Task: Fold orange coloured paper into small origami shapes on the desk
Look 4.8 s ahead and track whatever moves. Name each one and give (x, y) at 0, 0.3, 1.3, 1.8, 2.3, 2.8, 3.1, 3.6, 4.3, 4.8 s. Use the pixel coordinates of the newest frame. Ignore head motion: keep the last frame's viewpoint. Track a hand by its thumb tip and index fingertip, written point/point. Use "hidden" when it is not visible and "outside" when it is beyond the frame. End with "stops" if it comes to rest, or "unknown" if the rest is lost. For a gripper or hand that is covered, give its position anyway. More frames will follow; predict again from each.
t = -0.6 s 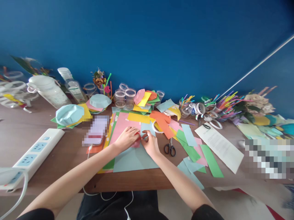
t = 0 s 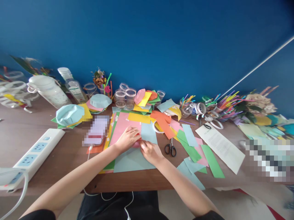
left hand: (140, 137)/(139, 139) (140, 138)/(139, 139) (138, 139)/(139, 138) (134, 137)/(137, 128) (130, 138)/(137, 132) (130, 145)/(134, 134) (130, 145)/(135, 134) (133, 146)/(136, 134) stops

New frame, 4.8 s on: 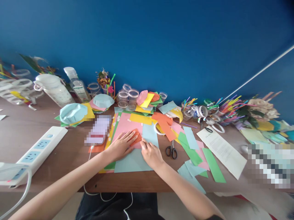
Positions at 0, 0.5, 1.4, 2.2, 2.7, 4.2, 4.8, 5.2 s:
left hand: (134, 147)/(138, 136) (134, 147)/(139, 136) (123, 141)/(127, 134) (120, 137)/(125, 135) (123, 138)/(127, 137) (131, 154)/(137, 143) (125, 138)/(128, 135) (126, 135)/(126, 134)
right hand: (144, 148)/(141, 142) (143, 147)/(140, 142) (139, 147)/(135, 141) (140, 146)/(135, 140) (140, 146)/(135, 140) (137, 141)/(137, 135) (144, 140)/(141, 136) (142, 139)/(140, 137)

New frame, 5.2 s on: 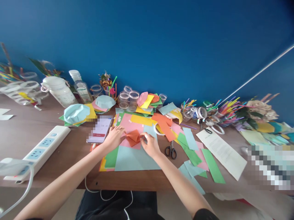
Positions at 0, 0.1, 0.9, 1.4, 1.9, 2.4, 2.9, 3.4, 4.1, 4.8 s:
folded orange origami paper: (133, 137) (133, 137) (134, 138) (136, 138) (136, 138) (136, 138) (137, 141) (136, 144) (137, 144) (137, 139)
left hand: (127, 135)/(126, 134) (127, 134)/(126, 134) (128, 141)/(131, 136) (135, 149)/(136, 137) (134, 150)/(138, 139) (135, 150)/(139, 139) (135, 151)/(139, 146) (134, 143)/(135, 144) (134, 146)/(137, 146) (136, 135)/(136, 131)
right hand: (142, 139)/(140, 137) (141, 139)/(140, 136) (143, 139)/(140, 137) (142, 140)/(141, 137) (143, 139)/(141, 136) (144, 138)/(141, 136) (146, 136)/(144, 136) (144, 140)/(142, 135) (143, 141)/(142, 135) (137, 145)/(136, 142)

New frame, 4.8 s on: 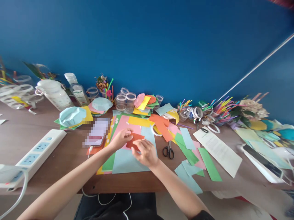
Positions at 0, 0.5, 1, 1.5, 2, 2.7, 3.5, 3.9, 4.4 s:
left hand: (133, 136)/(134, 132) (132, 138)/(136, 136) (135, 147)/(136, 137) (133, 144)/(136, 136) stops
right hand: (135, 146)/(134, 143) (144, 141)/(142, 136) (143, 141)/(142, 135) (141, 140)/(141, 134) (140, 139)/(139, 130) (141, 136)/(138, 128) (137, 140)/(134, 133) (138, 142)/(135, 137) (137, 154)/(132, 150)

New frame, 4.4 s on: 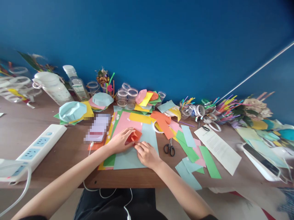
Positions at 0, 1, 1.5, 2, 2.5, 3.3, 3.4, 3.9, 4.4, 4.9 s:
left hand: (134, 141)/(136, 131) (132, 140)/(136, 130) (129, 150)/(133, 143) (129, 150)/(133, 143) (129, 145)/(131, 143) (131, 139)/(129, 136) (132, 138)/(129, 134) (130, 138)/(131, 129) (129, 144)/(132, 143) (130, 144)/(129, 146)

